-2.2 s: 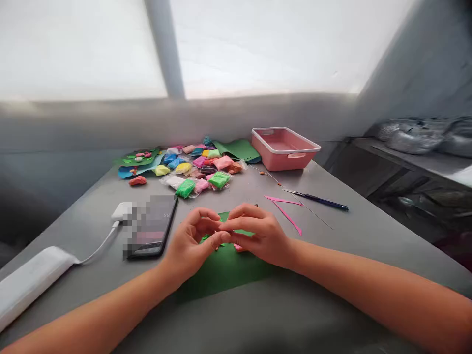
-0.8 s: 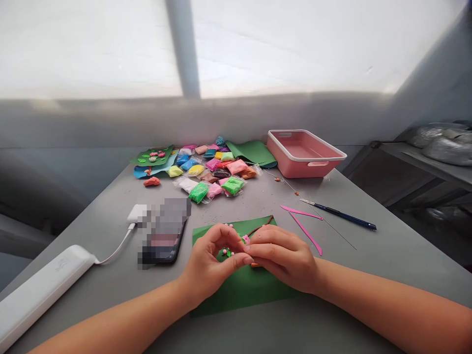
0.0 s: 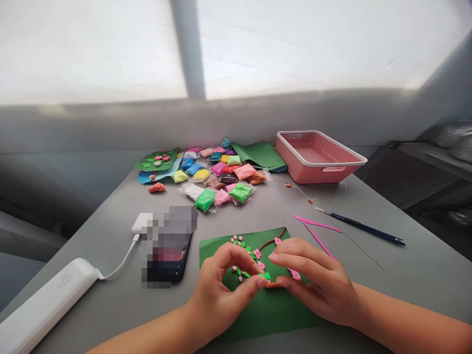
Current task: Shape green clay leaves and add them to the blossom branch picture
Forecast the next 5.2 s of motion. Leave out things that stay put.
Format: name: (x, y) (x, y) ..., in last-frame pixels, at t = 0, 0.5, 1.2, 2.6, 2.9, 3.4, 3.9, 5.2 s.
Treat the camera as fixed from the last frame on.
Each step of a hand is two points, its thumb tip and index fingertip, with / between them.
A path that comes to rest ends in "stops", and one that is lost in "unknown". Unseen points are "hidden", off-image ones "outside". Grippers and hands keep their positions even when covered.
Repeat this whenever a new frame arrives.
green clay leaf: (267, 277) (256, 256) (267, 279) hidden hidden hidden hidden (286, 285)
left hand: (265, 276)/(255, 272) (258, 259)/(251, 255) (264, 279)/(252, 270) (237, 247)/(246, 245) (218, 230)/(223, 228) (260, 268)/(280, 257) (248, 260)/(248, 251) (262, 334)/(271, 275)
right hand: (286, 278)/(272, 265) (288, 230)/(274, 226) (278, 294)/(270, 276) (278, 259)/(272, 262) (276, 256)/(271, 259) (278, 252)/(281, 257) (274, 260)/(277, 262) (281, 300)/(277, 282)

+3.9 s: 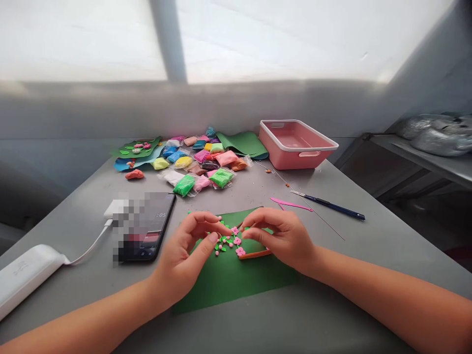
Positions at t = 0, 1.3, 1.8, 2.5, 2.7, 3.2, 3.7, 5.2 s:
green clay leaf: hidden (244, 248) (223, 239) (226, 236) (228, 237) (232, 239) (219, 214) (238, 238)
pink plastic sculpting tool: (282, 207) (282, 207) (282, 207) (282, 207) (282, 207) (295, 224) (271, 208) (281, 232)
pink plastic sculpting tool: (291, 205) (291, 205) (291, 205) (287, 194) (279, 193) (271, 201) stops
left hand: (214, 233)/(216, 225) (216, 292)/(229, 239) (209, 237)/(213, 220) (213, 241)/(216, 219) (212, 245)/(217, 220) (214, 261)/(221, 226) (220, 246)/(211, 212) (215, 265)/(223, 219)
right hand: (239, 231)/(243, 234) (237, 262)/(238, 248) (298, 191)/(300, 194) (296, 198)/(296, 200) (292, 197)/(286, 197) (289, 218)/(301, 222) (269, 217)/(257, 226) (261, 237)/(263, 235)

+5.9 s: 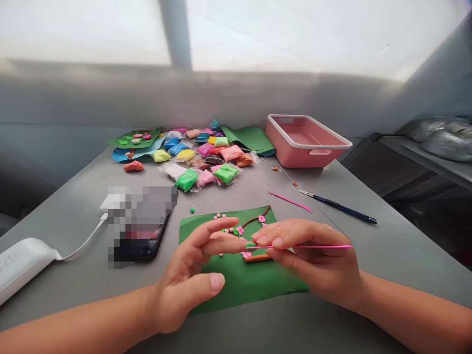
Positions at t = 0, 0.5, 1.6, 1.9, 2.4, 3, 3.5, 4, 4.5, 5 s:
green clay leaf: (250, 247) (249, 245) (249, 247) (252, 256) (252, 255) (254, 256) (252, 237) (252, 236) (252, 236) (258, 265)
pink plastic sculpting tool: (301, 247) (301, 251) (303, 239) (307, 240) (303, 241) (303, 243) (321, 259) (320, 262) (313, 268) (306, 245)
left hand: (221, 276)/(232, 222) (221, 275)/(233, 220) (215, 269)/(234, 227) (219, 271)/(239, 231) (219, 275)/(239, 233) (218, 271)/(241, 234) (212, 273)/(236, 231) (211, 273)/(237, 231) (210, 270)/(241, 226) (228, 304)/(246, 243)
right hand: (271, 251)/(276, 255) (273, 249)/(271, 261) (278, 245)/(276, 253) (282, 248)/(282, 254) (276, 247)/(276, 255) (276, 249)/(275, 258) (284, 251)/(283, 260) (285, 251)/(285, 263) (281, 250)/(277, 265) (274, 252)/(285, 261)

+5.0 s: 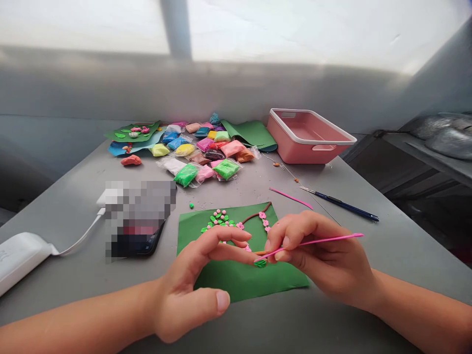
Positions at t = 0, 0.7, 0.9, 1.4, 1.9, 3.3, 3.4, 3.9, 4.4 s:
green clay leaf: (260, 263) (259, 260) (258, 253) (258, 253) (256, 254) (254, 239) (254, 239) hidden hidden
pink plastic sculpting tool: (311, 243) (309, 237) (308, 237) (311, 244) (310, 246) (307, 249) (307, 250) (274, 230) (287, 258)
left hand: (228, 303)/(248, 240) (229, 291)/(245, 240) (231, 286)/(245, 238) (232, 283)/(247, 241) (231, 282)/(244, 239) (228, 272)/(239, 230) (228, 274)/(239, 231) (217, 240)/(229, 217) (238, 240)/(242, 232)
right hand: (277, 250)/(290, 260) (279, 242)/(292, 252) (275, 240)/(291, 250) (277, 245)/(292, 256) (277, 247)/(292, 259) (263, 237)/(256, 235) (264, 237)/(257, 238) (253, 224)/(247, 228) (250, 239)/(244, 241)

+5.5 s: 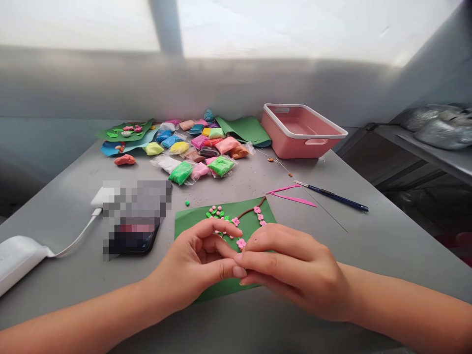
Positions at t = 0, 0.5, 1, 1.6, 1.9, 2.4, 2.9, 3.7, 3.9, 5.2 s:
left hand: (251, 268)/(239, 239) (213, 210)/(215, 207) (187, 198)/(192, 198) (188, 200)/(194, 202) (187, 198)/(189, 200) (187, 196)/(191, 197) (192, 202)/(186, 190) (226, 274)/(239, 240) (227, 291)/(240, 242) (225, 278)/(235, 233)
right hand: (251, 272)/(239, 274) (279, 216)/(267, 224) (263, 230)/(268, 242) (269, 224)/(263, 231) (271, 224)/(262, 229) (270, 224)/(275, 234) (270, 228)/(270, 240) (264, 248)/(262, 250) (262, 259)/(262, 262) (246, 278)/(253, 259)

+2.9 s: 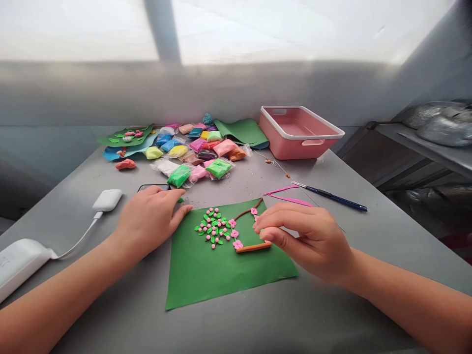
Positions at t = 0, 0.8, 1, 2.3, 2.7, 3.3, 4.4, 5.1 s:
green clay leaf: hidden hidden hidden (242, 263) (223, 231) (227, 229) (241, 241) (241, 244)
pink plastic sculpting tool: (291, 200) (291, 200) (291, 200) (291, 200) (291, 200) (291, 201) (287, 237) (291, 256)
left hand: (189, 204)/(183, 193) (218, 274)/(229, 241) (218, 290)/(231, 242) (213, 277)/(226, 234) (206, 240)/(208, 217) (208, 239)/(209, 217) (218, 265)/(227, 235) (220, 266)/(228, 237)
right hand: (260, 229)/(260, 240) (254, 248)/(250, 250) (251, 259)/(250, 262) (235, 278)/(243, 260) unknown

